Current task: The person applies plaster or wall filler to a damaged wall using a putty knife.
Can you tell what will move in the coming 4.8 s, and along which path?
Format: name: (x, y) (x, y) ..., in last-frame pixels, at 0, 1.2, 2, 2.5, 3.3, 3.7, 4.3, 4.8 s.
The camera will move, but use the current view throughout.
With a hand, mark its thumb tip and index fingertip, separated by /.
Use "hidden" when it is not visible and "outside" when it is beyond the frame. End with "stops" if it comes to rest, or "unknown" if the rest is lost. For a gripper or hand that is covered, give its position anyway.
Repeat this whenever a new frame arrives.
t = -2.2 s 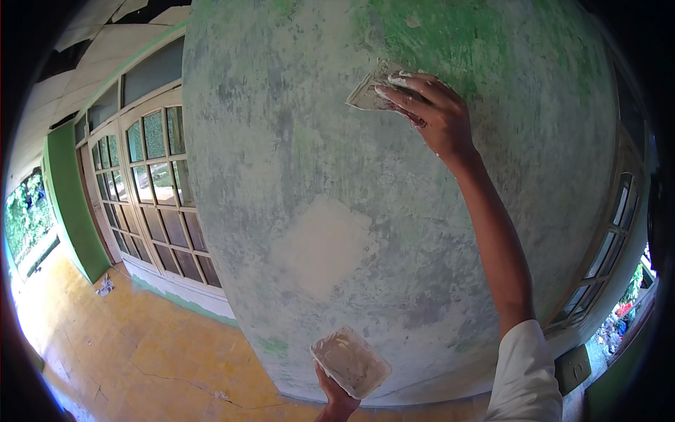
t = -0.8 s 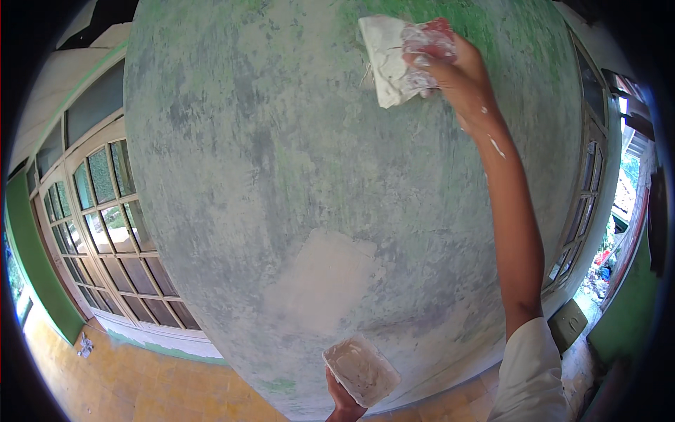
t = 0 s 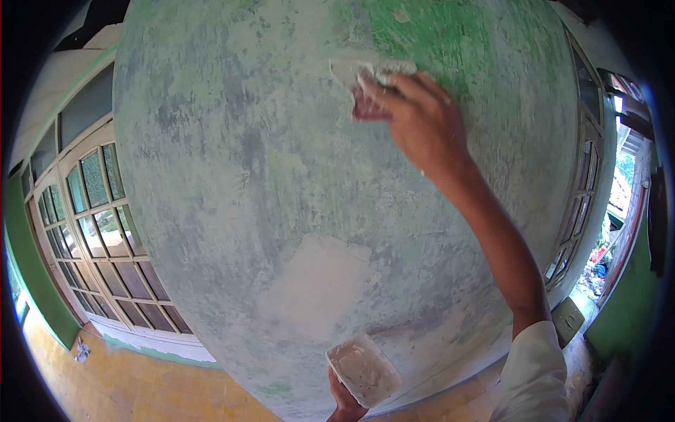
red plaster-covered putty knife: (369, 84) (362, 94) (386, 36) (394, 140) (417, 18) (346, 146) (392, 74) (394, 56)
left hand: (331, 363)/(359, 349) (330, 360)/(358, 347) (342, 362)/(371, 349) (339, 362)/(368, 349) (345, 361)/(375, 348) stops
right hand: (394, 94)/(372, 81) (393, 113)/(372, 89) (415, 53)/(396, 29) (419, 157)/(402, 133) (427, 34)/(427, 22) (373, 155)/(360, 137) (408, 74)/(430, 72) (416, 83)/(403, 56)

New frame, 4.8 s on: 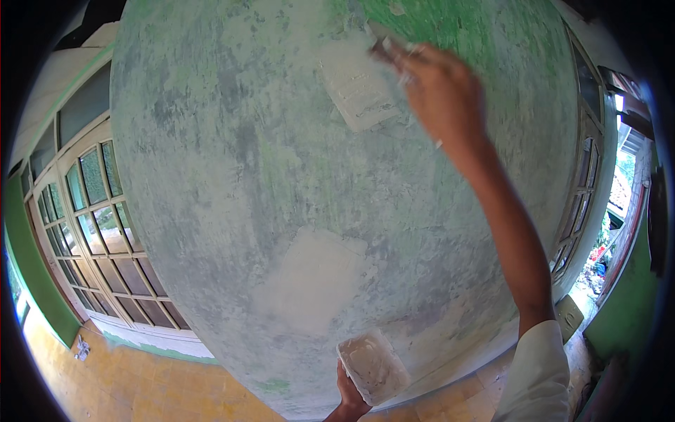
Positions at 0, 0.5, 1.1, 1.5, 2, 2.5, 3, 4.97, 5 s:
red plaster-covered putty knife: (388, 50) (369, 119) (432, 24) (406, 57) (434, 87) (387, 86) (357, 103) (463, 25) (455, 33)
right hand: (410, 76)/(397, 49) (385, 134)/(379, 119) (440, 25)/(442, 22) (410, 59)/(420, 54) (446, 87)/(444, 80) (405, 111)/(390, 80) (364, 110)/(375, 107) (468, 33)/(470, 25) (464, 36)/(466, 30)

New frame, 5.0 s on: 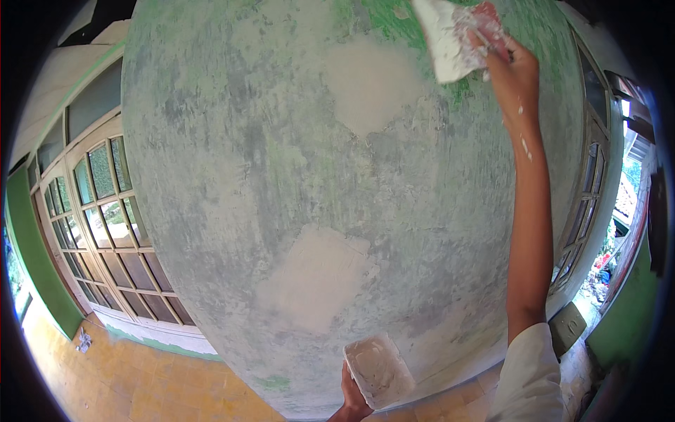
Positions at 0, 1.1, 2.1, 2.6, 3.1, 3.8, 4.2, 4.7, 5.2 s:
red plaster-covered putty knife: (461, 36) (408, 337) (468, 29) (342, 88) (422, 31) (396, 94) (485, 60) (427, 329) (350, 379)
rectangular plastic tub of plaster: (380, 371) (314, 382) (335, 379) (347, 376) (348, 380) (350, 385) (342, 389) (312, 392) (291, 409)
left hand: (351, 358)/(379, 347) (280, 376)/(306, 360) (300, 369)/(330, 354) (312, 366)/(344, 350) (313, 368)/(344, 353) (318, 370)/(350, 358) (309, 375)/(340, 362) (276, 384)/(303, 369) (257, 403)/(281, 387)
right hand: (470, 38)/(472, 32) (415, 343)/(422, 327) (477, 39)/(483, 28) (371, 83)/(380, 83) (434, 30)/(444, 24) (405, 97)/(412, 89) (491, 67)/(492, 63) (437, 341)/(438, 328) (363, 390)/(360, 374)

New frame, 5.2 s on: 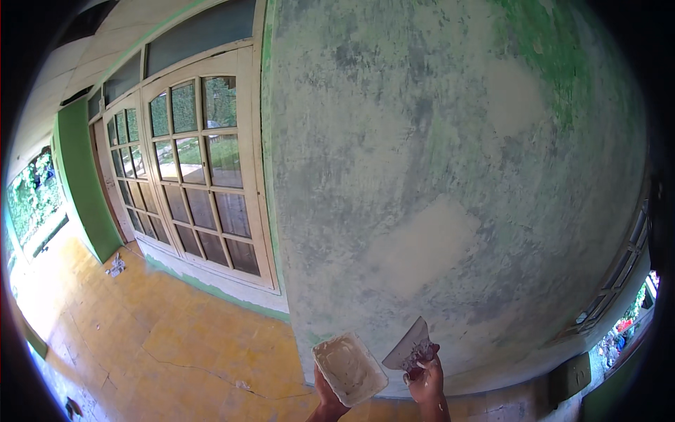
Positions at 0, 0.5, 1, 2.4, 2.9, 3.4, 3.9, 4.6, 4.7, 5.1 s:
red plaster-covered putty knife: (413, 349) (389, 374) (365, 375) (335, 307) (329, 303) (320, 303) (319, 295) (393, 148) (376, 101) (330, 84)
rectangular plastic tub of plaster: (350, 368) (336, 388) (320, 372) (304, 308) (298, 300) (297, 297) (303, 299) (317, 317) (317, 317) (307, 314)
left hand: (317, 357)/(347, 345) (302, 382)/(327, 365) (287, 364)/(325, 347) (272, 294)/(313, 284) (263, 295)/(289, 279) (261, 310)/(281, 288) (267, 305)/(290, 289) (277, 303)/(314, 292) (279, 302)/(316, 293) (272, 301)/(306, 290)
right hand: (422, 362)/(422, 346) (393, 382)/(393, 371) (369, 383)/(367, 376) (335, 311)/(342, 292) (330, 310)/(335, 288) (319, 306)/(330, 290) (314, 299)/(333, 276) (377, 164)/(410, 143) (364, 116)/(398, 87) (349, 94)/(322, 73)

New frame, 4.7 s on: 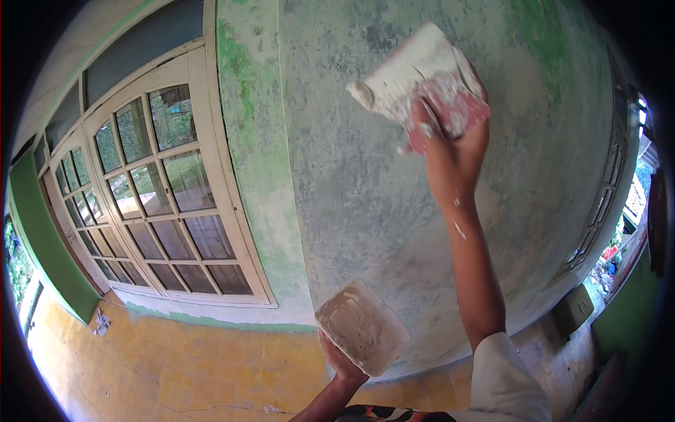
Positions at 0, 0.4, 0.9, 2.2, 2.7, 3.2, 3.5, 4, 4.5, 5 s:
red plaster-covered putty knife: (424, 91) (362, 69) (374, 95) (397, 31) (459, 17) (320, 63) (378, 27) (432, 43) (368, 73) (401, 115)
rectangular plastic tub of plaster: (362, 327) (350, 327) (361, 327) hidden (373, 328) (376, 331) (374, 332) (373, 331) (379, 332) (378, 333)
right hand: (416, 107)/(441, 75) (379, 81)/(361, 56) (380, 113)/(360, 99) (404, 41)/(421, 25) (458, 39)/(469, 8) (327, 84)/(319, 53) (377, 33)/(387, 23) (447, 47)/(456, 21) (392, 104)/(377, 76) (415, 131)/(404, 107)

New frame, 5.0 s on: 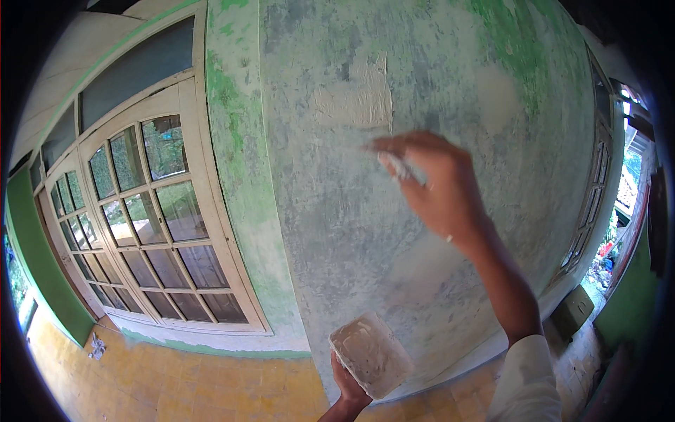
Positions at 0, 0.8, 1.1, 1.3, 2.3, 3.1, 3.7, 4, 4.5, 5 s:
red plaster-covered putty knife: (378, 148) (355, 94) (346, 181) (355, 128) (344, 183) (366, 82) (350, 134) (362, 16) (337, 179) (398, 80)
right hand: (392, 163)/(379, 140) (369, 107)/(352, 89) (368, 184)/(352, 172) (361, 137)/(352, 118) (375, 186)/(357, 177) (384, 94)/(358, 77) (360, 138)/(357, 121) (371, 25)/(368, 14) (344, 193)/(328, 185) (407, 73)/(407, 58)

